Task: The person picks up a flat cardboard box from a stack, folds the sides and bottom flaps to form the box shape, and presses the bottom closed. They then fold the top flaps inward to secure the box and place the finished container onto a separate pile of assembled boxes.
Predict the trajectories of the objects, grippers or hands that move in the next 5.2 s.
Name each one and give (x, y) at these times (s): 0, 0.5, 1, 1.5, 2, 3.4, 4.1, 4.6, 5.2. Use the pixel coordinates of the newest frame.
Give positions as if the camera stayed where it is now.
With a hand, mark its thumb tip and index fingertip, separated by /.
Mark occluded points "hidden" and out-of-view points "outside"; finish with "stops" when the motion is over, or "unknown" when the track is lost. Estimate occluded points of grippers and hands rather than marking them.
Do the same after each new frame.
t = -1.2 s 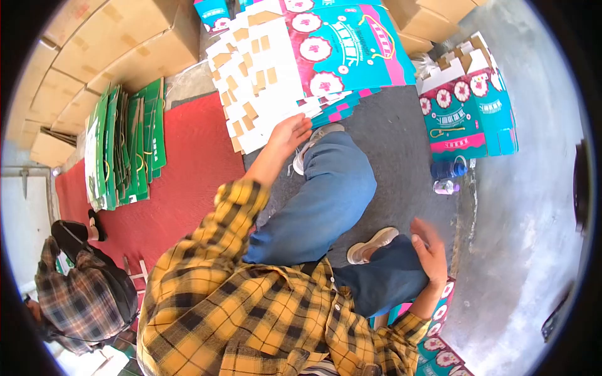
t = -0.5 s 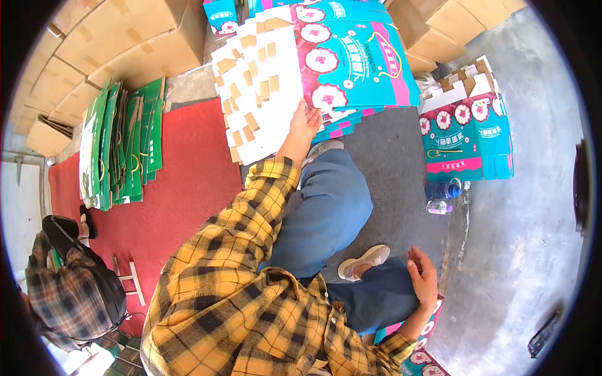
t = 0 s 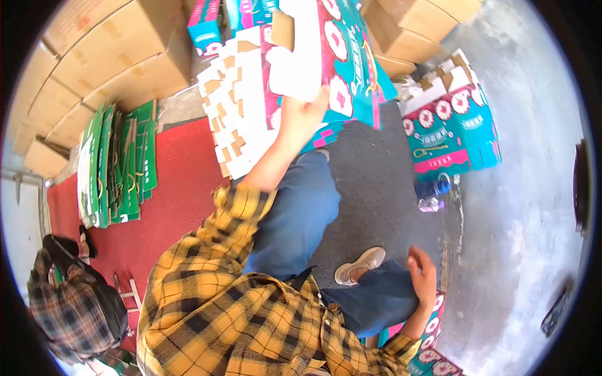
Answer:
teal and pink cardboard gift box: (334, 56) (403, 229) (411, 228) (431, 242) (402, 259) (414, 254) (410, 258) (406, 247) (404, 234)
left hand: (327, 88)/(324, 86) (362, 261)/(372, 252) (374, 244)/(382, 225) (393, 222)/(404, 190) (376, 249)/(386, 232) (360, 272)/(383, 258) (351, 285)/(363, 262) (364, 287)/(382, 270) (366, 237)/(375, 215)
right hand: (410, 258)/(414, 245) (426, 225)/(421, 218) (427, 239)/(424, 226) (462, 235)/(458, 229) (432, 236)/(450, 221) (447, 214)/(442, 215) (438, 218)/(438, 208) (424, 221)/(436, 212) (425, 244)/(428, 250)

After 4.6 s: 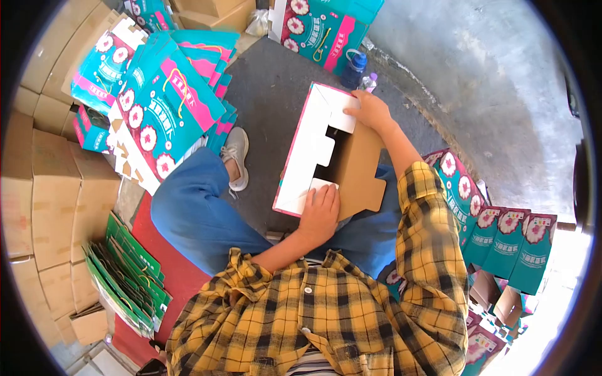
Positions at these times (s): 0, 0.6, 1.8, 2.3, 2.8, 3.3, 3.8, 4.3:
teal and pink cardboard gift box: (329, 152) (314, 143) (311, 150) (322, 169) (311, 110) (312, 143) (312, 149) (318, 150)
left hand: (336, 216)/(337, 189) (287, 175)/(274, 151) (271, 169)/(248, 150) (249, 156)/(267, 161) (234, 148)/(242, 135) (240, 160)/(247, 153) (276, 162)/(266, 160) (262, 165)/(263, 165)
right hand: (345, 109)/(353, 90) (368, 127)/(380, 129) (358, 121)/(359, 111) (372, 103)/(362, 125) (394, 102)/(382, 112) (369, 124)/(361, 121) (345, 132)/(352, 129) (354, 116)/(360, 116)

